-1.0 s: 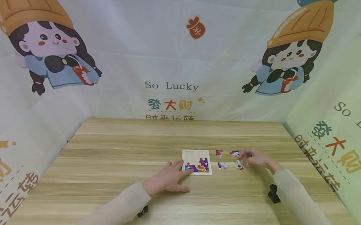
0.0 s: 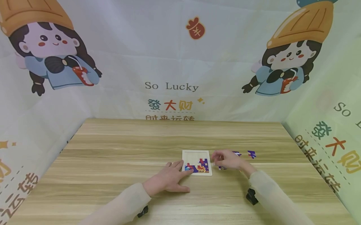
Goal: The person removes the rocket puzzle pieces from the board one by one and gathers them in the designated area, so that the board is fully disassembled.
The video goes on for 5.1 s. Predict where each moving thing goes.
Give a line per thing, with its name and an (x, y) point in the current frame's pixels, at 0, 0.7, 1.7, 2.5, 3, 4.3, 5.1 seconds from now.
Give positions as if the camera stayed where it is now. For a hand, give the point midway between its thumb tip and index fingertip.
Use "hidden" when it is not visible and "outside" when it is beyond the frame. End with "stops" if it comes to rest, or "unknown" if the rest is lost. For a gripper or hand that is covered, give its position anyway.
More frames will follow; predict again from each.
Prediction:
dark purple and red puzzle piece: (204, 161) (204, 161) (204, 161) (204, 162) (205, 159) (237, 156) (256, 163)
right hand: (206, 159) (197, 158) (197, 159) (199, 161) (200, 155) (231, 152) (249, 158)

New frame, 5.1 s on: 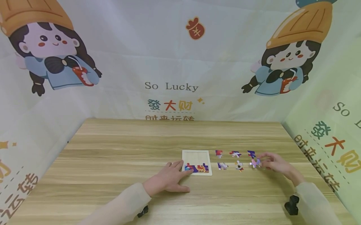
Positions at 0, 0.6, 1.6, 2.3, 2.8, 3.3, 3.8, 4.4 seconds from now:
right hand: (249, 157) (248, 160) (241, 157) (218, 159) (204, 160) (197, 161) stops

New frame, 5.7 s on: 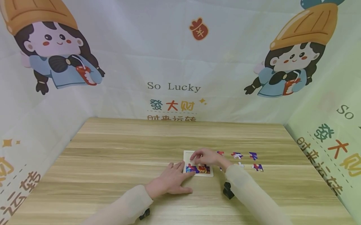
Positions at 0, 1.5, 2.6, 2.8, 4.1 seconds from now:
blue and red corner puzzle piece: (190, 169) (190, 168) (208, 165) (213, 167) (227, 182)
right hand: (188, 158) (185, 159) (203, 156) (207, 158) (220, 172)

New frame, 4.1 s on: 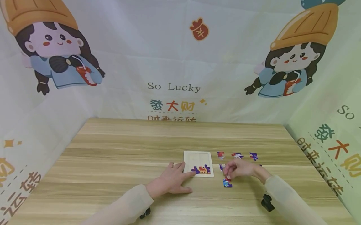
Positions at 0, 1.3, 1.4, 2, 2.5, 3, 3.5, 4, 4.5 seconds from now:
purple and orange edge puzzle piece: (199, 170) (199, 170) (199, 170) (199, 170) (198, 170) (198, 170) (198, 169) (203, 169) (217, 169)
right hand: (220, 172) (199, 164) (199, 165) (197, 164) (196, 166) (196, 166) (196, 165) (200, 163) (213, 163)

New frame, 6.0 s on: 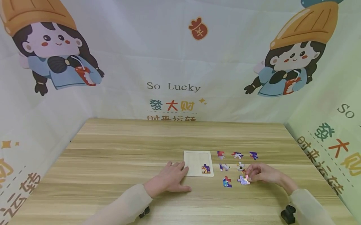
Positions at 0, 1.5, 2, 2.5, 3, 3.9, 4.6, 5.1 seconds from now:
yellow and purple corner puzzle piece: (206, 169) (206, 169) (206, 169) (206, 169) (206, 169) (211, 165) (230, 166) (244, 167)
right hand: (239, 173) (214, 165) (203, 165) (200, 164) (201, 164) (207, 159) (224, 159) (237, 161)

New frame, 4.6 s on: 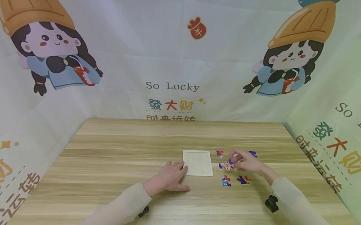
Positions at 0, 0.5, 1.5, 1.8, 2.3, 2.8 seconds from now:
yellow and purple corner puzzle piece: (229, 165) (243, 167) (262, 179) stops
right hand: (223, 159) (236, 160) (253, 170) stops

